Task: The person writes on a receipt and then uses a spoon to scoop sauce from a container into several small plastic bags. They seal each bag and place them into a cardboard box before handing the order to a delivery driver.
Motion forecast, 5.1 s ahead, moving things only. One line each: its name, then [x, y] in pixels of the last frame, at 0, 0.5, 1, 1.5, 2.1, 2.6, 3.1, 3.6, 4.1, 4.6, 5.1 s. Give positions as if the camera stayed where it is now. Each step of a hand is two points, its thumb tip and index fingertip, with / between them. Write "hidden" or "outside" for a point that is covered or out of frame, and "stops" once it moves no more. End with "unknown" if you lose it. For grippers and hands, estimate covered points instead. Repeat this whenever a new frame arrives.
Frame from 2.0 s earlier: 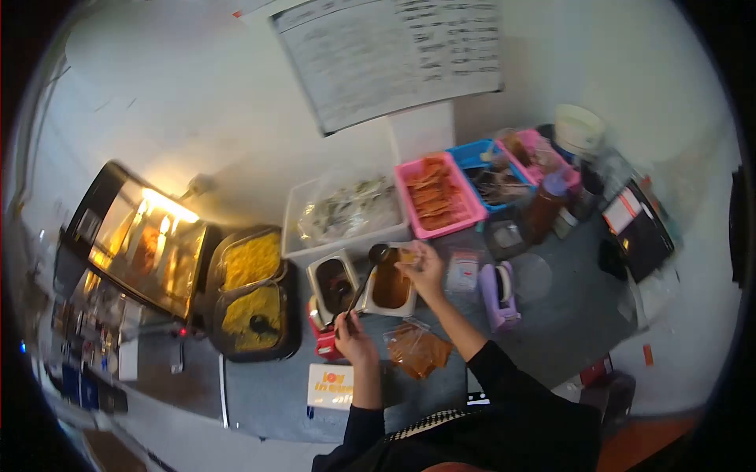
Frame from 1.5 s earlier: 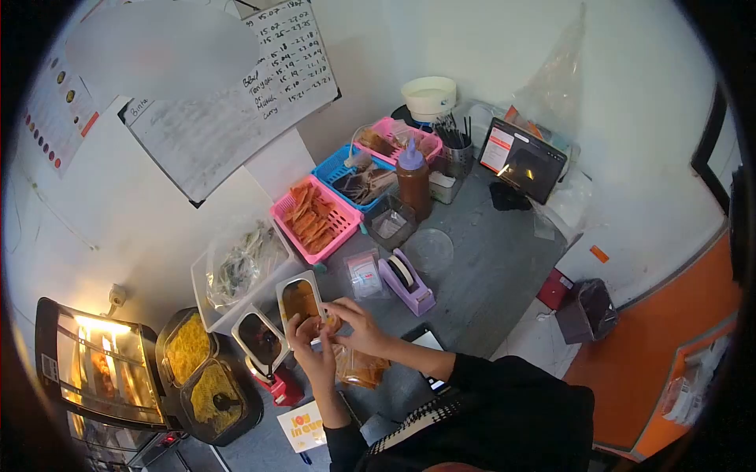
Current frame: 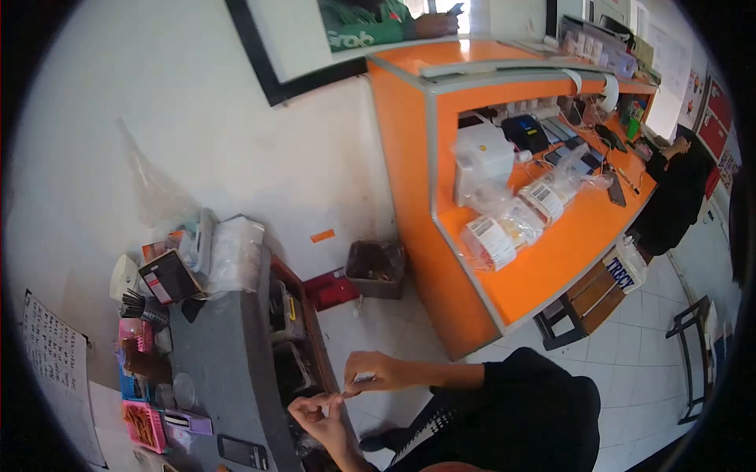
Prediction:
bagged food box with receipt: [499, 234] [499, 234] [499, 234] [499, 234] [499, 234] [499, 234] [501, 225] [506, 222] [522, 202] [540, 83] [470, 24]
small clear zip bag: [334, 399] [590, 267] [581, 195] [539, 212] [517, 197] [492, 193] [498, 188] [490, 207] [487, 214] [481, 240] [473, 247]
left hand: [339, 396]/[310, 400] [524, 350]/[504, 331] [534, 276]/[519, 272] [495, 279]/[476, 280] [484, 281]/[471, 278] [483, 279]/[469, 278] [470, 270]/[448, 274] [448, 261]/[428, 266] [449, 261]/[432, 259] [444, 270]/[430, 267] [437, 279]/[425, 275]
right hand: [351, 390]/[350, 385] [524, 342]/[515, 342] [565, 226]/[551, 211] [562, 207]/[548, 181] [517, 242]/[504, 220] [513, 248]/[502, 214] [507, 238]/[507, 233] [505, 220]/[494, 211] [516, 184]/[513, 171] [539, 38]/[538, 32] outside

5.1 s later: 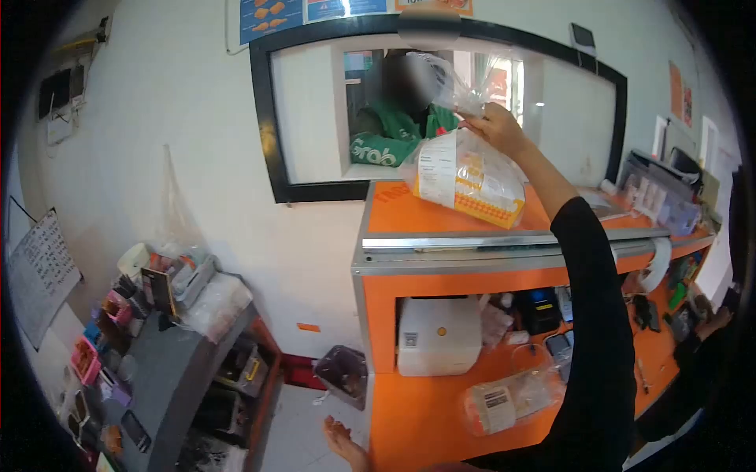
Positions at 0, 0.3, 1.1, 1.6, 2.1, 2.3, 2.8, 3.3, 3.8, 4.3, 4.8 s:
bagged food box with receipt: [469, 175] [445, 178] [368, 219] hidden hidden hidden hidden hidden hidden hidden hidden
pack of empty zip bags: hidden hidden hidden [105, 389] [105, 389] [107, 389] [105, 413] [100, 406] [106, 409] [104, 393] [104, 393]
small clear zip bag: [337, 433] [342, 424] outside hidden [71, 405] [62, 393] [62, 393] hidden hidden hidden hidden
left hand: [329, 430]/[327, 420] [332, 424]/[329, 415] outside outside/[141, 468] [107, 434]/[104, 434] [96, 431]/[94, 431] [91, 397]/[88, 395] [70, 397]/[67, 393] [80, 404]/[78, 402] unknown
right hand: [464, 129]/[456, 114] [441, 137]/[438, 117] [360, 287]/[354, 247] [142, 471]/[140, 468] [103, 404]/[95, 392] [105, 399]/[103, 397] [87, 408]/[81, 380] [79, 406]/[68, 380] [82, 407]/[70, 394] [82, 390]/[74, 381] unknown

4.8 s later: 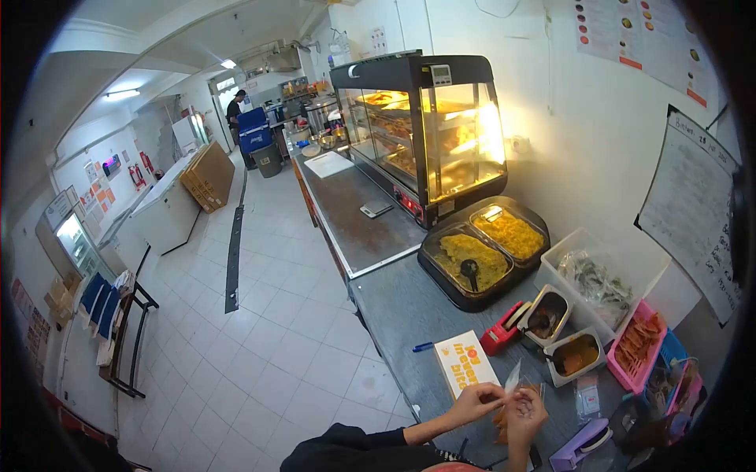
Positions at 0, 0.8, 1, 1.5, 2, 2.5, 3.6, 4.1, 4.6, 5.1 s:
black sauce ladle: [546, 358] [546, 358] [546, 358] [546, 358] [558, 347] [564, 347] [578, 324] [595, 335] [556, 349] [560, 345]
small clear zip bag: [512, 382] [486, 389] [502, 382] [549, 398] [591, 403] [588, 406] [624, 334] [629, 340] [638, 351] [615, 380]
left hand: [504, 400]/[506, 397] [478, 398]/[473, 397] [485, 392]/[491, 381] [522, 401]/[524, 388] [566, 346]/[563, 349] [565, 338]/[568, 342] [560, 323]/[565, 323] [576, 355]/[585, 353] [564, 349]/[560, 336] [577, 376]/[590, 355]
right hand: [514, 400]/[518, 396] [491, 398]/[495, 384] [502, 394]/[515, 379] [523, 424]/[550, 399] [560, 424]/[585, 410] [556, 427]/[582, 411] [594, 340]/[620, 331] [595, 341]/[623, 334] [601, 353]/[631, 347] [582, 389]/[614, 381]

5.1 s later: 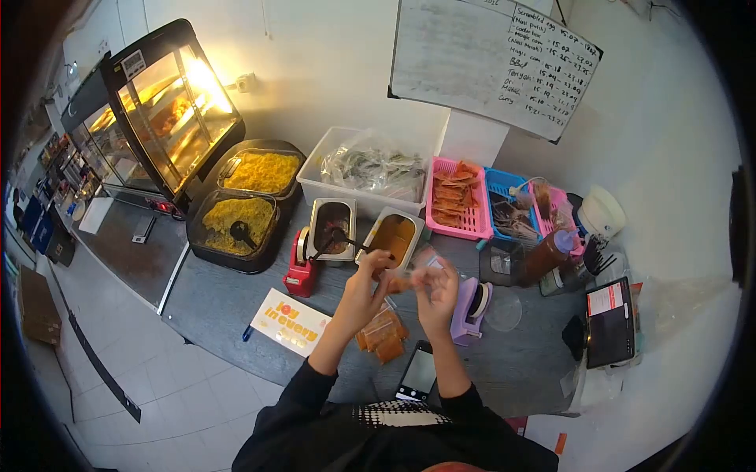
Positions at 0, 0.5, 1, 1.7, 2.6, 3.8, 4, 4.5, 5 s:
pack of empty zip bags: [430, 260] [430, 260] [430, 260] [425, 277] [443, 262] stops
small clear zip bag: [413, 280] [386, 348] [395, 350] [411, 333] [411, 333] hidden hidden hidden hidden
small clear zip bag: hidden hidden hidden hidden [393, 265] [348, 302] [371, 297] [388, 300] [409, 242]
left hand: [388, 277]/[384, 252] [380, 339]/[368, 319] [384, 352]/[383, 345] [410, 302]/[416, 291] [379, 280]/[382, 272] [357, 312]/[353, 314] [359, 305]/[357, 302] [383, 290]/[370, 281] [368, 270]/[354, 261]
right hand: [407, 283]/[439, 257] [398, 341]/[420, 327] [399, 347]/[407, 332] [413, 286]/[447, 261] [411, 291]/[419, 277] [367, 313]/[365, 297] [377, 301]/[381, 287] [389, 313]/[393, 280] [420, 226]/[410, 221]

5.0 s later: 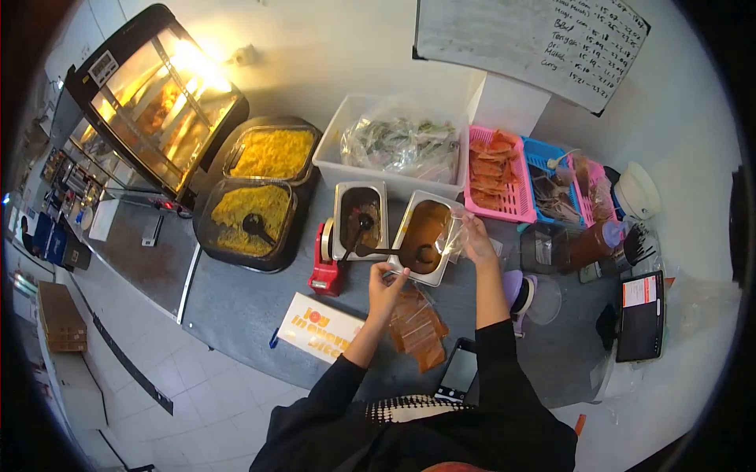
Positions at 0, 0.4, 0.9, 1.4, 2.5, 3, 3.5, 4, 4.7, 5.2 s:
black sauce ladle: [396, 251] [393, 288] [391, 282] [389, 261] [431, 247] [391, 261] [392, 255] stops
steel pan of orange-brown sauce: [425, 237] [422, 257] [421, 260] [433, 246] stops
small clear zip bag: [451, 236] [460, 270] [455, 274] [480, 252] [440, 239] [458, 232] [433, 266] [427, 338] [449, 333] [449, 333]
left hand: [405, 271]/[388, 259] [393, 291]/[392, 289] [361, 285]/[368, 287] [354, 273]/[361, 273] [418, 283]/[423, 281] [384, 267]/[375, 261] [433, 279]/[409, 247] [418, 351]/[393, 340] [442, 333]/[436, 328] [420, 333]/[417, 326]
right hand: [464, 217]/[452, 211] [465, 257]/[453, 242] [458, 263]/[452, 246] [504, 246]/[495, 233] [429, 239]/[440, 216] [447, 236]/[470, 211] [431, 275]/[461, 246] [448, 341]/[449, 340] [471, 300]/[479, 286] [481, 252]/[493, 222]

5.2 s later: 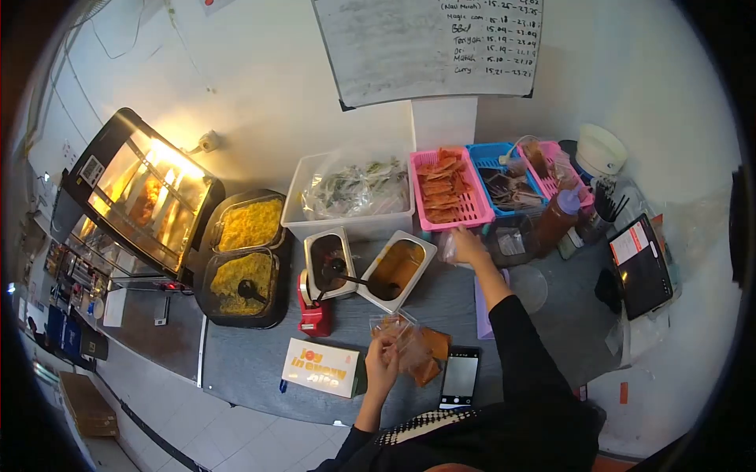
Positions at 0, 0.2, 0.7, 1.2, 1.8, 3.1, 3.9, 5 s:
black sauce ladle: [360, 282] [360, 282] [360, 282] [360, 282] [360, 282] [360, 282] [385, 285] [359, 292]
steel pan of orange-brown sauce: [396, 270] [396, 270] [396, 270] [396, 270] [396, 270] [396, 270] [382, 281] [395, 272]
pack of empty zip bags: [454, 247] [467, 241] [429, 277] [467, 249] [467, 249] [467, 249] [467, 249] hidden
small clear zip bag: hidden hidden hidden [391, 288] [362, 347] [393, 342] [408, 280] [456, 250]
left hand: [398, 348]/[394, 342] [431, 337]/[432, 330] [426, 284]/[421, 279] [372, 300]/[375, 291] [387, 356]/[379, 353] [381, 335]/[368, 320] [382, 314]/[384, 305] [332, 306]/[338, 303]
right hand: [448, 263]/[452, 233] [459, 244]/[463, 216] [427, 305]/[421, 265] [423, 284]/[424, 268] [389, 352]/[385, 344] [400, 347]/[396, 318] [403, 271]/[397, 257] [473, 236]/[465, 227]

